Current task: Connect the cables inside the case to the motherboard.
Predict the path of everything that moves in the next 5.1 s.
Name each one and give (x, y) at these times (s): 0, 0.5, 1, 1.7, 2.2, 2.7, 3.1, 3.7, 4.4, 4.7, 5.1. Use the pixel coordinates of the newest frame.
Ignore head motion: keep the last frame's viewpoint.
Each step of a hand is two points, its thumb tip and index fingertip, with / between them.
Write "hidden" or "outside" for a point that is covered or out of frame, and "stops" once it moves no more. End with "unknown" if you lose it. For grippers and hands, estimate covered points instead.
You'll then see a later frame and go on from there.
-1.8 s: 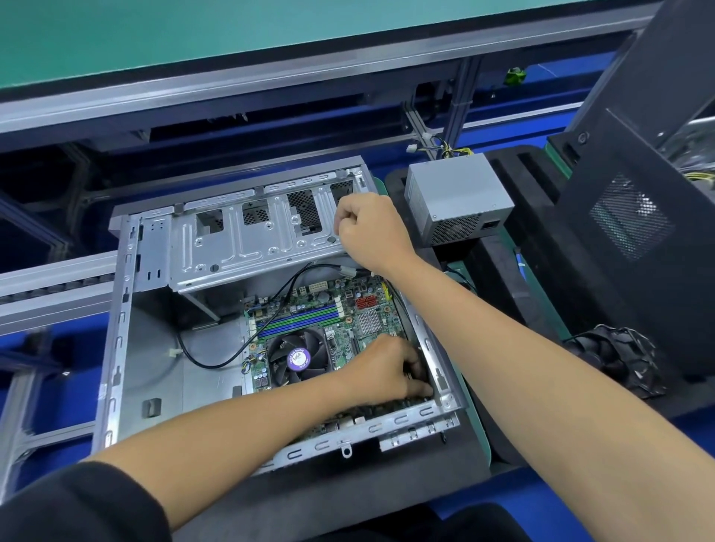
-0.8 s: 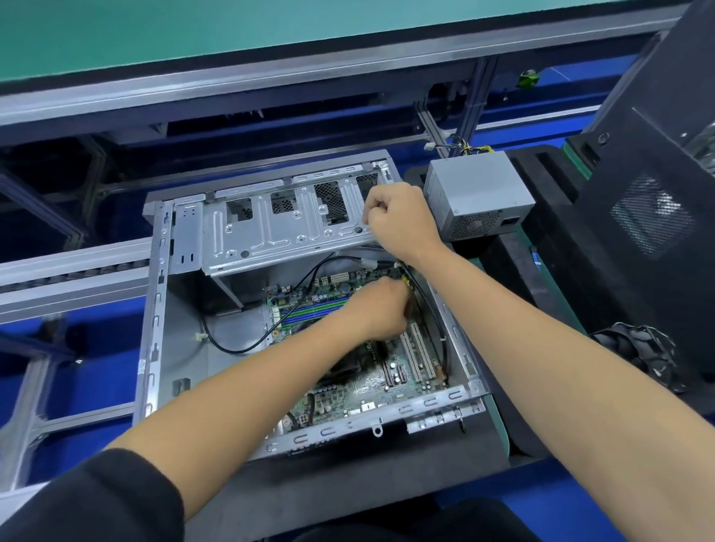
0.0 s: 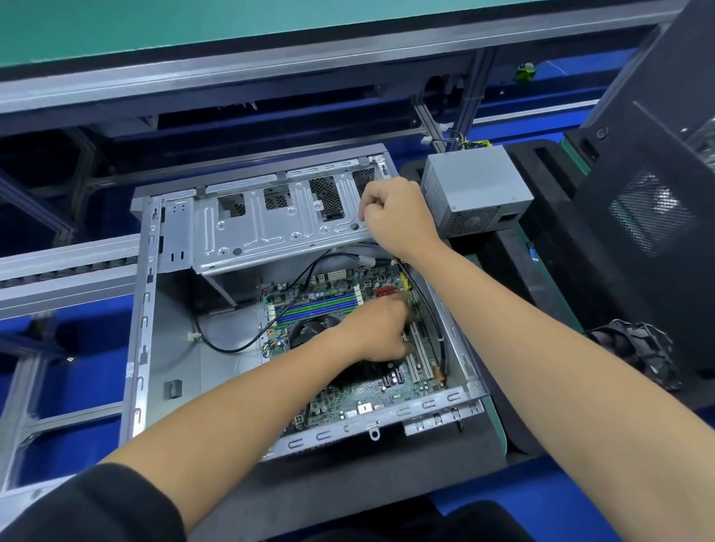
green motherboard with CPU fan: (349, 352) (349, 352) (342, 346) (345, 344) (347, 353) (353, 347) (352, 337) (354, 336) (349, 323) (351, 324) (356, 326)
black cable with white connector: (275, 321) (293, 304) (288, 301) (294, 301) (287, 341) stops
left hand: (411, 344)/(400, 325) (337, 305)/(322, 305) (293, 308)/(280, 328) (314, 315)/(319, 321) (357, 316)/(368, 322) (350, 364)/(361, 378) (369, 375)/(365, 364) (381, 369)/(378, 337) (362, 364)/(355, 350) (362, 360)/(358, 347) (370, 367)/(377, 387)
right hand: (384, 208)/(365, 219) (380, 207)/(364, 218) (323, 390)/(309, 317) (319, 387)/(313, 317) (371, 374)/(391, 384) (373, 387)/(373, 380) (384, 358)/(400, 376) (398, 464)/(435, 484) (391, 426)/(402, 429) (389, 426)/(400, 430) (398, 535)/(424, 539)

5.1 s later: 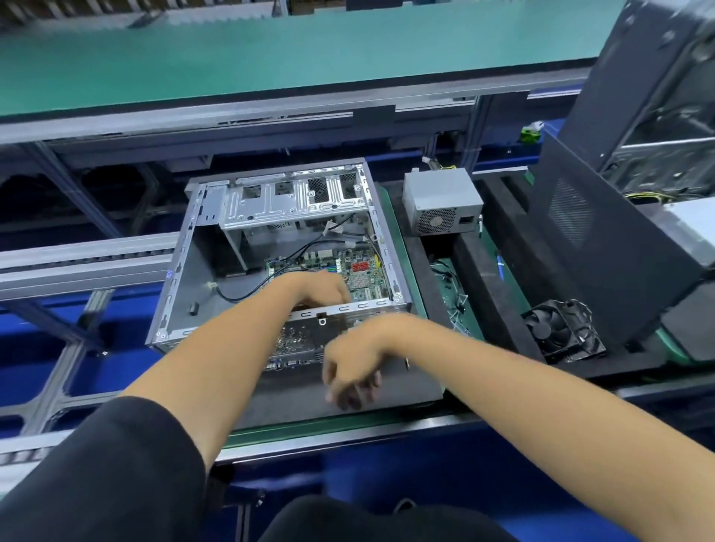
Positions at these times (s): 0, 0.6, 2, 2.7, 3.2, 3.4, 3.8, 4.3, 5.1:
green motherboard with CPU fan: (330, 279) (321, 295) stops
left hand: (333, 301)/(336, 314) (245, 287)/(244, 286) (264, 266)/(275, 266) (247, 281)/(250, 285) (237, 295)/(245, 306) (240, 299)/(244, 310) (240, 293)/(247, 306) (248, 283)/(254, 291) (250, 285)/(253, 295)
right hand: (329, 391)/(349, 400) (321, 242)/(308, 253) (274, 243)/(274, 250) (305, 251)/(303, 255) (326, 248)/(326, 251) (285, 249)/(291, 251) (305, 250)/(306, 250) (303, 252)/(305, 254) (328, 250)/(336, 240)

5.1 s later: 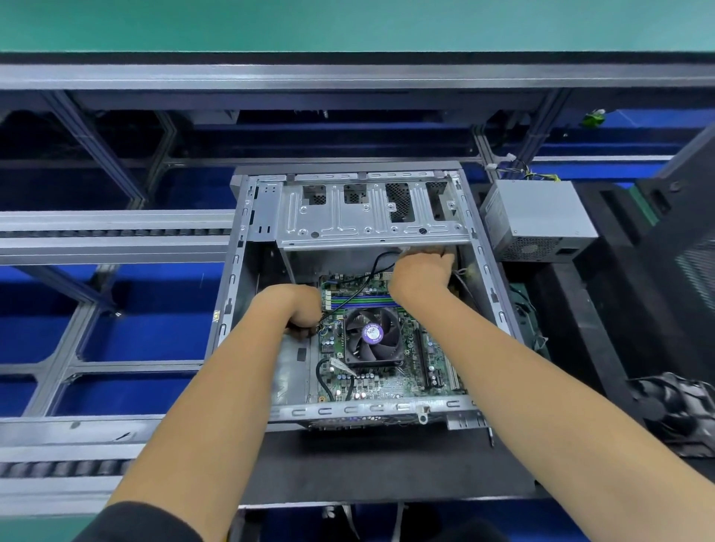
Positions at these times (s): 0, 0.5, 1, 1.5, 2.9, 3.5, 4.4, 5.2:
black cable with white connector: (344, 303) (346, 303) (341, 309) (349, 305) (311, 314) (311, 314) (311, 314) (365, 287)
left hand: (304, 313)/(309, 328) (304, 312)/(309, 322) (308, 311)/(307, 318) (309, 303)/(313, 311) (431, 273)/(435, 266) (455, 277)/(455, 267) (454, 272)/(451, 265) (408, 278)/(398, 274)
right hand: (401, 277)/(408, 262) (378, 283)/(379, 283) (366, 288)/(362, 283) (397, 290)/(400, 290) (456, 190)/(458, 186) (450, 195)/(458, 185) (448, 201)/(456, 186) (448, 203)/(460, 185)

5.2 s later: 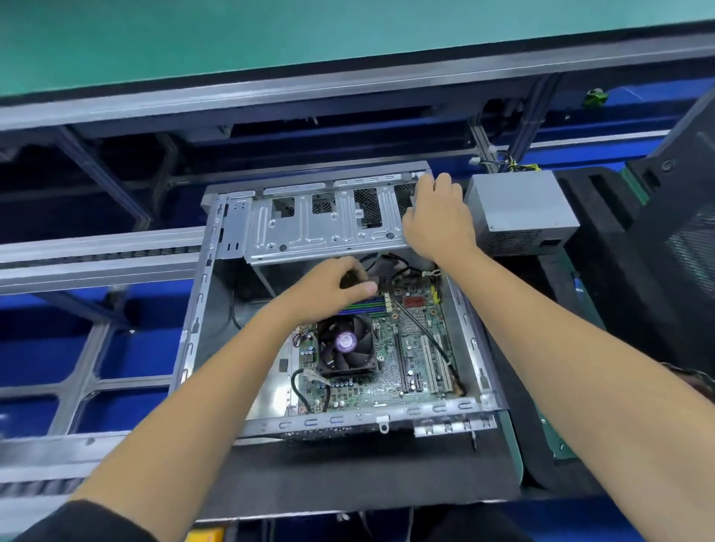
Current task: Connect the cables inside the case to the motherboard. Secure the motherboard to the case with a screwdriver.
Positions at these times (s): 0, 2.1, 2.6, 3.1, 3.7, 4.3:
long orange-handled screwdriver: hidden (461, 399) (559, 239) (588, 244) (597, 260) (590, 280)
black cable with white connector: (335, 296) (346, 324) stops
left hand: (375, 285)/(368, 281) (482, 256)/(476, 267) (560, 214)/(555, 218) (590, 238)/(583, 239) (581, 274)/(591, 284) (533, 365)/(533, 364)
right hand: (414, 205)/(425, 186) (462, 272)/(454, 277) (569, 210)/(575, 200) (582, 179)/(609, 206) (592, 218)/(605, 239) (588, 235)/(587, 248)

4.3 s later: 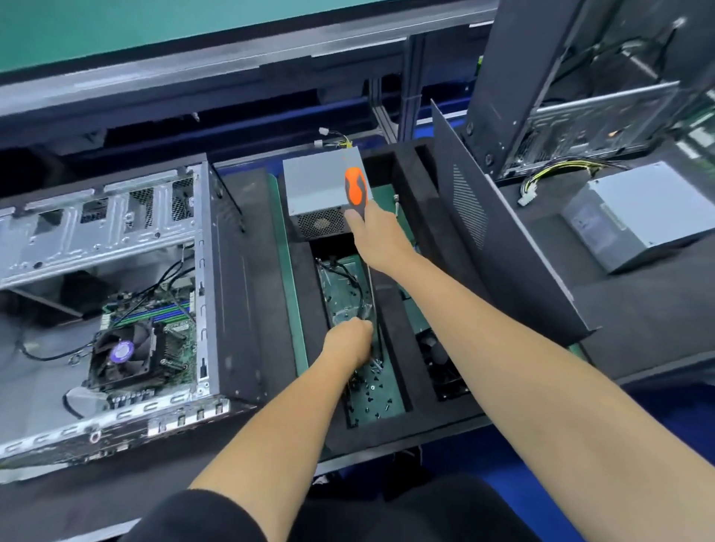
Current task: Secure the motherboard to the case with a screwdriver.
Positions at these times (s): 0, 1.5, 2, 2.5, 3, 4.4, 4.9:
long orange-handled screwdriver: (365, 251) (347, 102) (161, 82) (52, 129) (42, 134) outside outside
left hand: (349, 339)/(356, 338) (325, 197)/(333, 194) (114, 210)/(112, 208) (23, 287)/(24, 285) (26, 298)/(19, 288) (23, 293)/(4, 277) outside
right hand: (351, 208)/(359, 221) (348, 7)/(342, 43) outside/(171, 19) (59, 35)/(53, 74) (51, 40)/(46, 76) outside outside

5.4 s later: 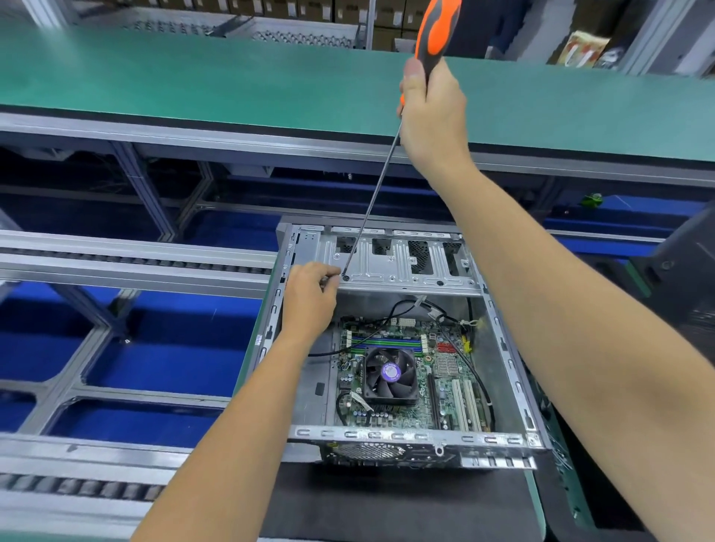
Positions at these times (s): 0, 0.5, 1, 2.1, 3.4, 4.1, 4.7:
long orange-handled screwdriver: (399, 132) (382, 153) (361, 203) (350, 218) stops
black cable with white connector: (352, 346) (352, 346) (355, 344) (370, 331) stops
left hand: (335, 272)/(339, 268) (333, 272)/(339, 269) (323, 333)/(323, 341) (326, 323)/(339, 318) stops
right hand: (413, 63)/(404, 87) (387, 94)/(384, 116) (352, 172)/(353, 183) (331, 204)/(352, 206) (347, 176)/(349, 184) (341, 172)/(359, 175) (355, 172)/(352, 184)

